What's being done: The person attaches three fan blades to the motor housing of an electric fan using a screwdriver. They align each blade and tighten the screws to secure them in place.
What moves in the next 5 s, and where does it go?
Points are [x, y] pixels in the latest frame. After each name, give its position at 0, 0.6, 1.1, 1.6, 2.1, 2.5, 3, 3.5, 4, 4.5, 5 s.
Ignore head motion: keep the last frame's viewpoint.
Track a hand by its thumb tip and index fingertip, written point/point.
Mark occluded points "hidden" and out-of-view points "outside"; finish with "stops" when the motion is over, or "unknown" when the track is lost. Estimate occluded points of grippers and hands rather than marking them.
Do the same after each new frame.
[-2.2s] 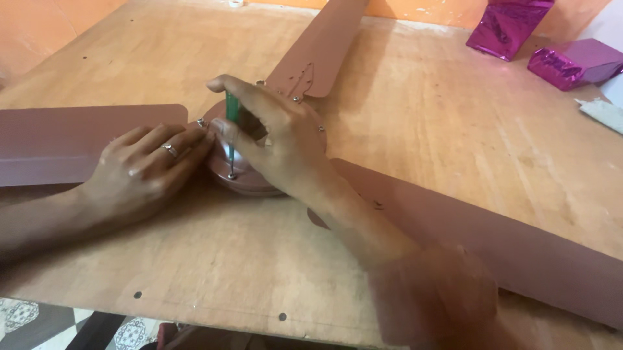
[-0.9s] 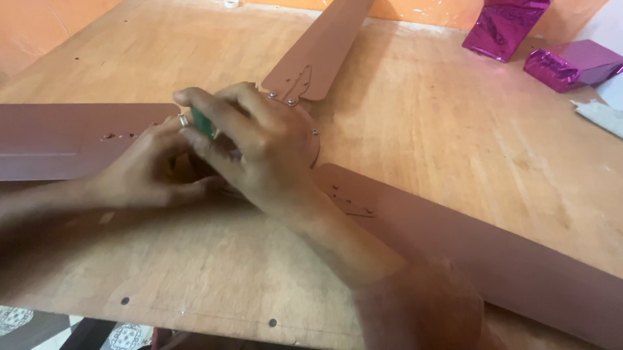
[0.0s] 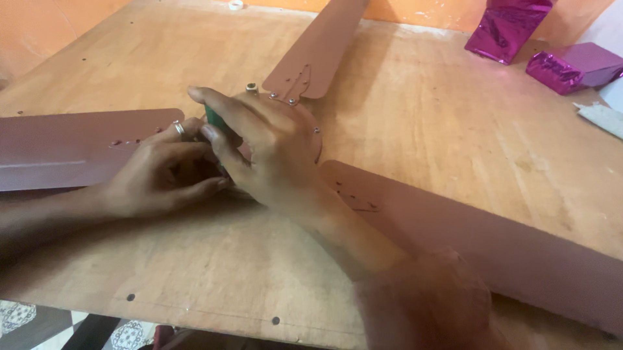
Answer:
right hand: [206, 124]/[195, 88] [204, 128]/[191, 92] [195, 137]/[196, 101] [194, 138]/[197, 103] [203, 142]/[195, 98] [202, 138]/[198, 102] [209, 119]/[197, 87] [202, 123]/[196, 95] [195, 133]/[189, 99] [207, 128]/[190, 90] [208, 128]/[194, 86]

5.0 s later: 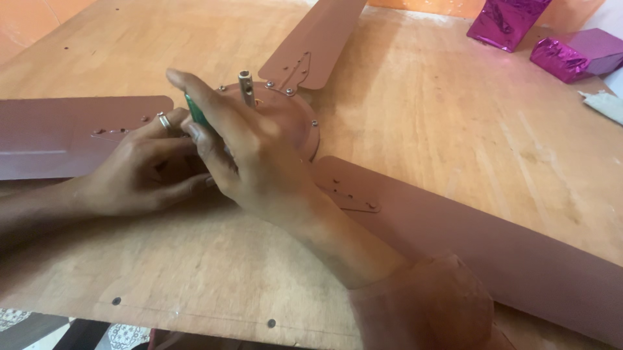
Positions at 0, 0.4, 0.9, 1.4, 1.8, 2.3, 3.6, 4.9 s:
green screwdriver: [198, 115] [200, 108] [195, 145] [205, 177] [279, 112] [372, 127] [300, 60] [299, 96]
left hand: [200, 184]/[212, 152] [202, 181]/[220, 149] [191, 157]/[207, 129] [187, 144]/[195, 139] [208, 177]/[209, 149] [204, 172]/[223, 164] [207, 179]/[225, 174] [208, 173]/[219, 165]
right hand: [194, 121]/[175, 74] [202, 119]/[188, 72] [196, 151]/[185, 118] [188, 160]/[194, 132] [287, 110]/[292, 103] [381, 137]/[386, 128] [287, 67]/[299, 21] [289, 99]/[292, 72]

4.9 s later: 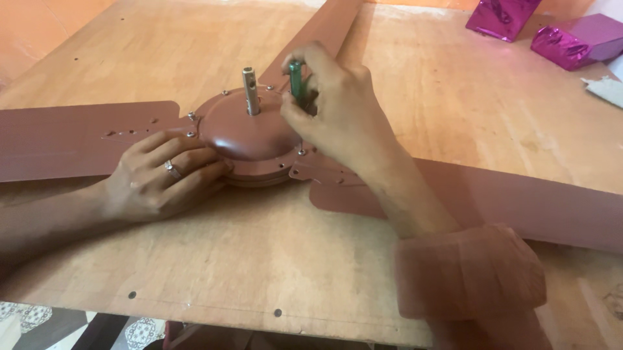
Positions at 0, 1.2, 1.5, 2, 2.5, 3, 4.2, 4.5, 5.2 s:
green screwdriver: [297, 92] [304, 110] [307, 111] [305, 128] [305, 123] hidden [292, 97] [293, 103] [296, 118]
right hand: [288, 96]/[289, 68] [300, 110]/[272, 79] [298, 97]/[290, 82] [295, 99]/[295, 87] [290, 96]/[287, 82] [303, 52]/[276, 81] [286, 62]/[279, 82] [264, 69]/[274, 73] [279, 84]/[275, 65]

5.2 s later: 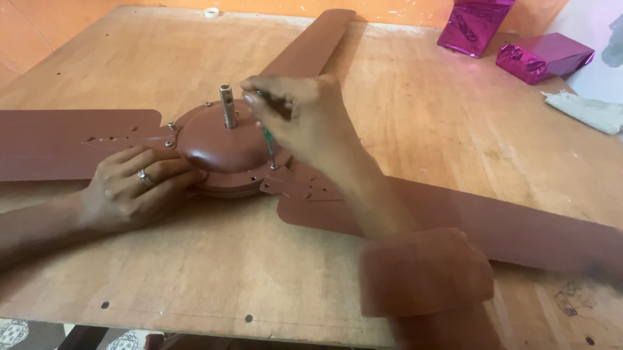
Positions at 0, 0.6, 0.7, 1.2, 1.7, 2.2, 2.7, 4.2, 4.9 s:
green screwdriver: [267, 129] [270, 132] [271, 136] [271, 129] [270, 121] [270, 123] [271, 132] hidden [263, 151]
left hand: [184, 182]/[196, 171] [176, 185]/[196, 170] [178, 183]/[197, 171] [169, 184]/[194, 167] [162, 179]/[188, 162] [172, 185]/[193, 169] [179, 185]/[195, 174] stops
right hand: [249, 98]/[247, 80] [256, 97]/[248, 80] [252, 95]/[249, 78] [258, 97]/[252, 81] [254, 82]/[245, 64] [241, 102]/[233, 81] [255, 97]/[247, 78] [257, 85]/[276, 113] [236, 82]/[249, 93]

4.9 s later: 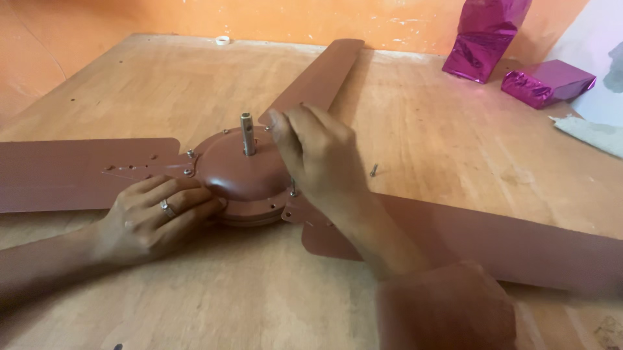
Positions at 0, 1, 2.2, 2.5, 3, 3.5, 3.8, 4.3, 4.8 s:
green screwdriver: [293, 181] [298, 157] [298, 161] [301, 157] [296, 158] [303, 159] [302, 167] [300, 160] [295, 143]
brown three-blade ceiling fan: [249, 173] [253, 173] [257, 178] [260, 174] [258, 175] [262, 179] [262, 179] [259, 179] [262, 175]
small silver screw: [293, 193] [294, 195] [299, 200] [303, 194] [298, 195] [301, 199] [302, 199] [298, 198] [307, 193]
left hand: [203, 212]/[219, 199] [200, 214]/[219, 197] [214, 246]/[213, 207] [213, 268]/[209, 241] [216, 232]/[218, 200] [221, 225]/[223, 202] [218, 225]/[222, 203] [216, 225]/[224, 205] [250, 291]/[277, 269]
right hand: [270, 114]/[280, 123] [286, 133]/[284, 104] [288, 136]/[279, 115] [295, 132]/[283, 112] [286, 131]/[277, 108] [296, 131]/[281, 114] [286, 130]/[285, 115] [295, 133]/[282, 108] [290, 140]/[276, 109]

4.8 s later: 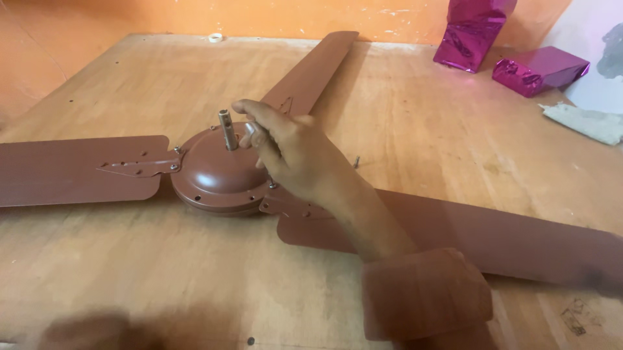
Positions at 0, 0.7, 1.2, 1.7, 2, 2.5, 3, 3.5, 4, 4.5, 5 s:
green screwdriver: [259, 136] [248, 126] [252, 128] [256, 129] [261, 137] [265, 152] [258, 141] [264, 152] [258, 153] [259, 149] [264, 151]
left hand: [218, 280]/[242, 259] [358, 345]/[399, 326] [263, 326]/[296, 294] [205, 330]/[237, 287] [140, 279]/[165, 227] [187, 203]/[201, 165] [192, 203]/[203, 160] [190, 199]/[201, 160] [191, 198]/[202, 160] [192, 197]/[201, 159] [192, 202]/[202, 161]
right hand: [254, 132]/[238, 102] [243, 136]/[231, 105] [240, 134]/[228, 108] [237, 127]/[232, 102] [240, 126]/[247, 112] [247, 125]/[242, 107] [237, 134]/[236, 110] [255, 121]/[247, 104] [244, 130]/[228, 106] [249, 121]/[241, 102] [253, 121]/[250, 100]

